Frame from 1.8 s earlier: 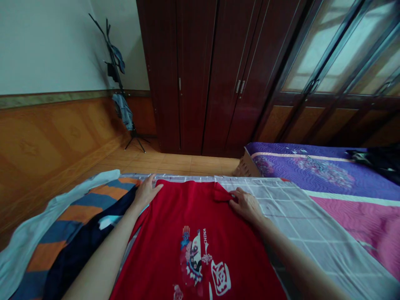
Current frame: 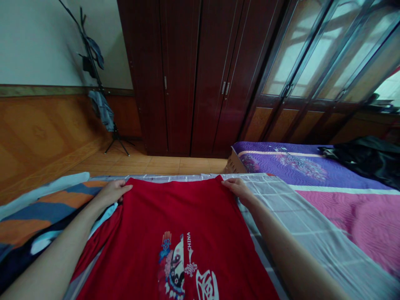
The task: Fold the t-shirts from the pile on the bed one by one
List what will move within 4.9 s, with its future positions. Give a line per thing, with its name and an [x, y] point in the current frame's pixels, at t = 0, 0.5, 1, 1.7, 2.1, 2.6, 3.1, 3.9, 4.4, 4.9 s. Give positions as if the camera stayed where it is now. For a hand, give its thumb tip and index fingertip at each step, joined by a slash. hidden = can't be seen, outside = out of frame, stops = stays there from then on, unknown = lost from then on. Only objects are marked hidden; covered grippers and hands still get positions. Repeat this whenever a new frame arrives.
red printed t-shirt: [179, 246] [181, 246] [178, 243] [178, 259] stops
right hand: [221, 181]/[222, 187] [222, 182]/[222, 185] [224, 177]/[222, 178] [211, 189]/[210, 182] [209, 191]/[208, 183] [209, 191]/[209, 182] [208, 192]/[209, 182] [204, 194]/[207, 182] [198, 201]/[201, 184] [206, 194]/[210, 182]

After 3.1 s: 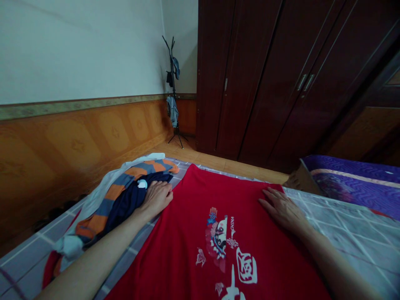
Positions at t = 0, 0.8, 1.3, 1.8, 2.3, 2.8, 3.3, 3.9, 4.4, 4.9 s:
left hand: [171, 192]/[171, 193] [185, 203]/[188, 190] [185, 206]/[187, 190] [187, 205]/[187, 188] [187, 204]/[186, 189] [186, 205]/[186, 188] stops
right hand: [261, 200]/[263, 191] [256, 200]/[261, 189] [249, 204]/[254, 189] [259, 200]/[265, 190] [181, 183]/[183, 177] [202, 195]/[208, 182] [264, 238]/[274, 221] [247, 202]/[258, 193] [244, 249]/[252, 222] outside

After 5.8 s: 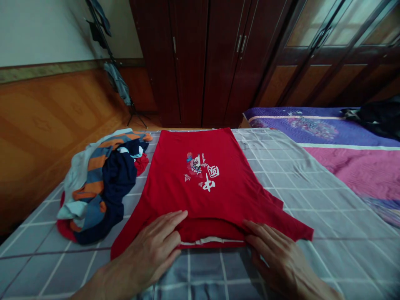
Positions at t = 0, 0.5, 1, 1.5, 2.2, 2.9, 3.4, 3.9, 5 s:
left hand: [173, 246]/[178, 248] [167, 266]/[176, 251] [117, 231]/[115, 209] [105, 229]/[102, 236] [101, 231]/[100, 224] [150, 204]/[151, 197] [157, 189]/[160, 182] [156, 186]/[158, 181] [153, 185]/[155, 188]

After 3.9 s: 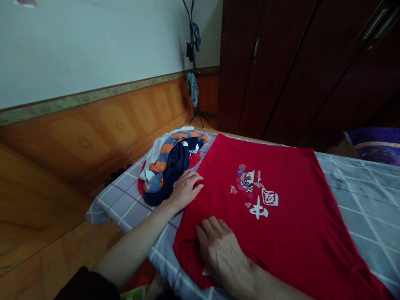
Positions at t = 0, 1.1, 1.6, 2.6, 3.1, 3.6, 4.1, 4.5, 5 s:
red printed t-shirt: [252, 198] [251, 199] [251, 197] [251, 197] [240, 198] [243, 196] stops
left hand: [202, 185]/[205, 181] [199, 182]/[200, 186] [212, 202]/[217, 190] [213, 239]/[229, 219] outside outside outside outside [347, 245]/[338, 246]
right hand: [201, 239]/[199, 239] [220, 227]/[217, 227] [207, 239]/[207, 241] [239, 238]/[237, 231] outside outside outside outside [369, 285]/[359, 282]

